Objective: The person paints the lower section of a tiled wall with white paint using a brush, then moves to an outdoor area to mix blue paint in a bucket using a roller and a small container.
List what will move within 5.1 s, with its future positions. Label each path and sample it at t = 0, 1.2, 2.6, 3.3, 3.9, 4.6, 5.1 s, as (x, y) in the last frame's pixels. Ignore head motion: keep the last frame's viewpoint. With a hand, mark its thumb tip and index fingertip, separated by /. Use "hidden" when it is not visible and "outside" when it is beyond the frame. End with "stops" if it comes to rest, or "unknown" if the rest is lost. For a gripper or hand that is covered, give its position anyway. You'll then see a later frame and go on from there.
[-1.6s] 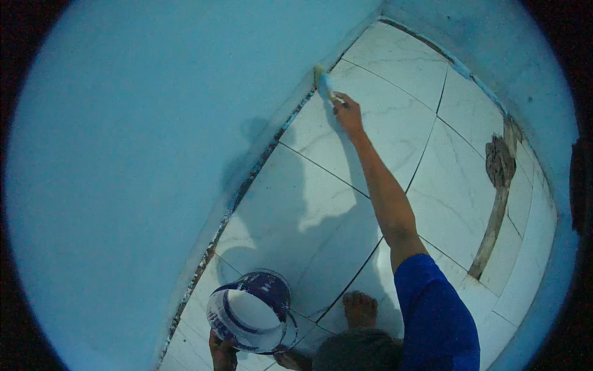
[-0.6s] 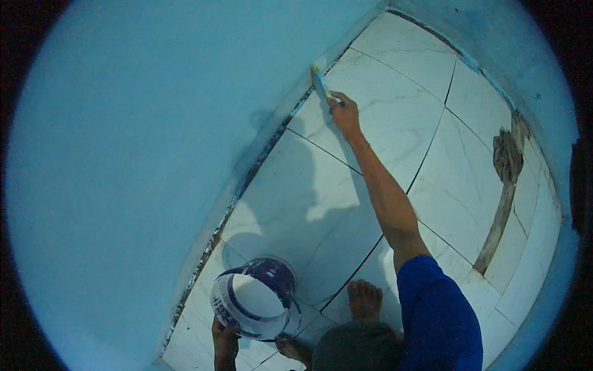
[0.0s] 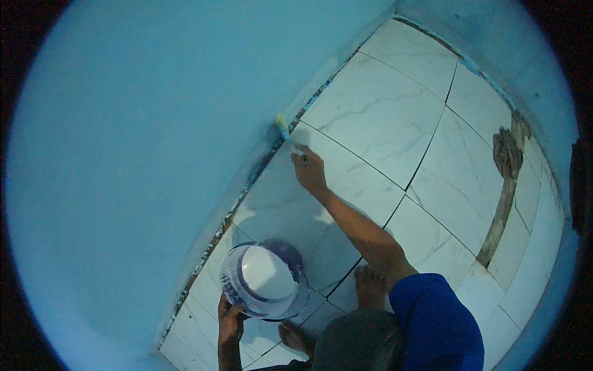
purple paint bucket: (263, 279) (249, 294) (244, 302) (242, 273) stops
blue-stained paintbrush: (288, 135) (247, 209) (225, 233) (348, 67) (324, 77) (344, 59) (332, 66)
left hand: (243, 306)/(236, 286) (238, 325)/(228, 310) (236, 331)/(227, 317) (225, 303)/(218, 287) (224, 299)/(214, 284) (221, 292)/(215, 283) (220, 298)/(214, 287)
right hand: (294, 156)/(296, 146) (268, 213)/(261, 205) (244, 239)/(239, 229) (359, 77)/(358, 75) (334, 92)/(335, 86) (358, 68)/(356, 65) (344, 82)/(341, 77)

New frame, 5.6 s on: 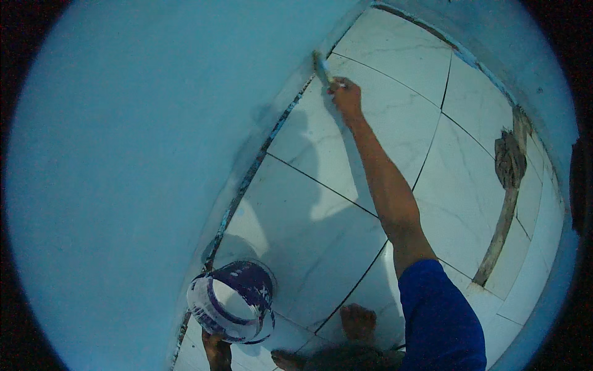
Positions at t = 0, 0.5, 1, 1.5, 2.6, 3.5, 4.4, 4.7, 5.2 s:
purple paint bucket: (232, 301) (230, 301) (235, 300) (242, 312) (250, 312) (258, 310) (258, 308) (259, 307) (256, 316)
blue-stained paintbrush: (323, 71) (310, 108) (276, 169) (346, 106) (287, 79) (301, 74) (245, 173) (285, 128) (343, 25)
left hand: (222, 335)/(208, 317) (219, 333)/(209, 313) (223, 330)/(216, 312) (221, 346)/(213, 322) (234, 353)/(221, 330) (240, 349)/(230, 323) (241, 349)/(232, 322) (241, 348)/(229, 320) (235, 350)/(227, 333)
right hand: (331, 85)/(331, 80) (317, 129)/(317, 120) (289, 189)/(292, 176) (366, 130)/(361, 119) (296, 97)/(297, 91) (300, 95)/(304, 89) (259, 195)/(260, 180) (301, 145)/(296, 137) (347, 35)/(348, 33)

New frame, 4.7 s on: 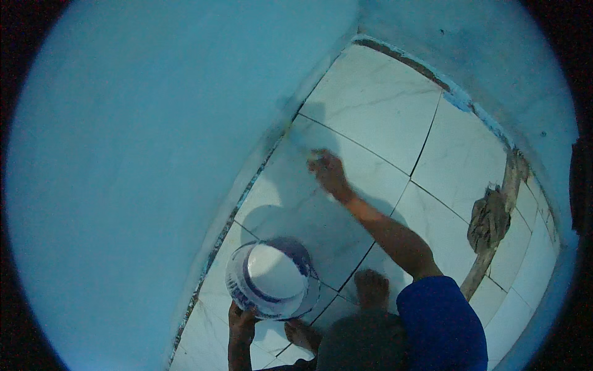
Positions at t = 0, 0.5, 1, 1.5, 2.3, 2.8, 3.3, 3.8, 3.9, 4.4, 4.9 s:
purple paint bucket: (271, 279) (268, 290) (266, 288) (268, 282) (300, 243) (342, 236) (348, 197) (326, 191) (330, 185) (342, 164) (341, 170)
blue-stained paintbrush: (301, 146) (354, 53) (334, 78) (330, 83) (322, 234) (344, 234) (360, 188) (353, 163) (359, 156) (381, 146) (385, 130)
left hand: (255, 308)/(247, 289) (247, 315)/(242, 303) (246, 317)/(240, 302) (253, 309)/(245, 295) (265, 267)/(259, 250) (308, 257)/(302, 249) (315, 229)/(309, 220) (301, 231)/(290, 216) (306, 225)/(295, 211) (321, 195)/(309, 184) (317, 201)/(307, 187)
right hand: (312, 160)/(309, 153) (357, 63)/(358, 60) (340, 92)/(342, 88) (331, 97)/(335, 92) (372, 244)/(361, 234) (355, 224)/(358, 213) (420, 189)/(401, 176) (397, 170)/(380, 153) (401, 163)/(385, 147) (424, 158)/(413, 135) (420, 154)/(406, 134)

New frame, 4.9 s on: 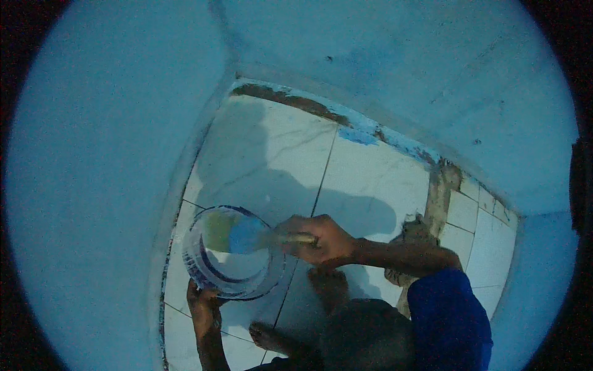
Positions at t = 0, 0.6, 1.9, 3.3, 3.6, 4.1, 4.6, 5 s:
purple paint bucket: (233, 252) (239, 262) (238, 264) (239, 260) (243, 256) (244, 259) (240, 262) (241, 262)
blue-stained paintbrush: (250, 235) (255, 84) (250, 80) (215, 163) (261, 83) (263, 70) (255, 76) (255, 74)
left hand: (215, 290)/(206, 274) (222, 293)/(210, 278) (223, 295)/(211, 279) (222, 296)/(213, 279) (226, 289)/(216, 272) (227, 291)/(215, 274) (224, 295)/(212, 277) (225, 297)/(213, 277)
right hand: (292, 252)/(276, 230) (263, 98)/(262, 93) (256, 94)/(257, 88) (230, 177)/(230, 171) (273, 96)/(273, 91) (273, 84)/(277, 82) (265, 90)/(267, 87) (265, 85)/(266, 82)

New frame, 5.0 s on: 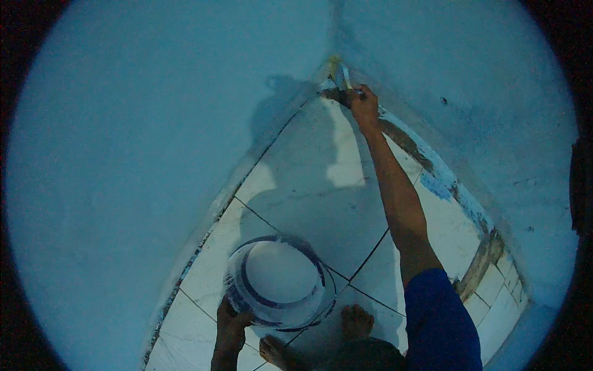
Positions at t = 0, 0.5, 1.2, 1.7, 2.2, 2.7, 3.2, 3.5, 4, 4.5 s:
purple paint bucket: (279, 283) (280, 281) (278, 281) (277, 278) (275, 276) (274, 274) (268, 273) (267, 269) (260, 265) (262, 263)
blue-stained paintbrush: (342, 75) (337, 86) (360, 91) (389, 117) (402, 125) (389, 115) (458, 186) (438, 161) (483, 212) (500, 241)
left hand: (254, 316)/(244, 287) (253, 315)/(244, 287) (252, 314)/(243, 286) (250, 310)/(244, 283) (245, 307)/(238, 284) (247, 307)/(241, 281) (242, 307)/(234, 279) (239, 304)/(231, 275) (236, 301)/(227, 272) (242, 312)/(237, 299)
right hand: (351, 92)/(352, 87) (344, 102)/(345, 98) (368, 109)/(367, 104) (395, 137)/(395, 132) (405, 147)/(408, 143) (395, 136)/(397, 130) (459, 209)/(458, 204) (444, 183)/(444, 178) (486, 231)/(484, 230) (491, 249)/(492, 247)

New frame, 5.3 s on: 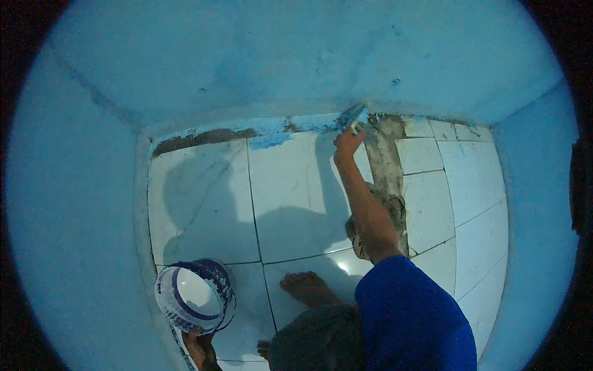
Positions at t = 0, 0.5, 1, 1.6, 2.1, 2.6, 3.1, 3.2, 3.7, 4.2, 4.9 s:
purple paint bucket: (195, 296) (188, 287) (269, 251) (323, 215) (314, 214) (323, 210) (327, 209) (336, 206) (346, 199) (351, 197) (339, 203)
blue-stained paintbrush: (357, 116) (268, 167) (382, 172) (419, 123) (415, 117) (393, 122) (364, 120) (378, 122) (370, 184) (369, 181) (391, 203)
left hand: (201, 334)/(191, 328) (190, 324)/(183, 319) (248, 295)/(236, 269) (304, 248)/(296, 228) (304, 245)/(284, 226) (313, 240)/(295, 222) (310, 240)/(294, 229) (321, 237)/(304, 224) (331, 230)/(313, 223) (336, 228)/(321, 226) (323, 237)/(308, 221)
right hand: (347, 126)/(352, 124) (275, 194)/(277, 182) (387, 198)/(389, 186) (413, 133)/(417, 128) (407, 128)/(414, 123) (392, 133)/(393, 130) (362, 142)/(362, 136) (382, 147)/(384, 138) (390, 173)/(378, 166) (402, 167)/(395, 159) (406, 216)/(402, 201)

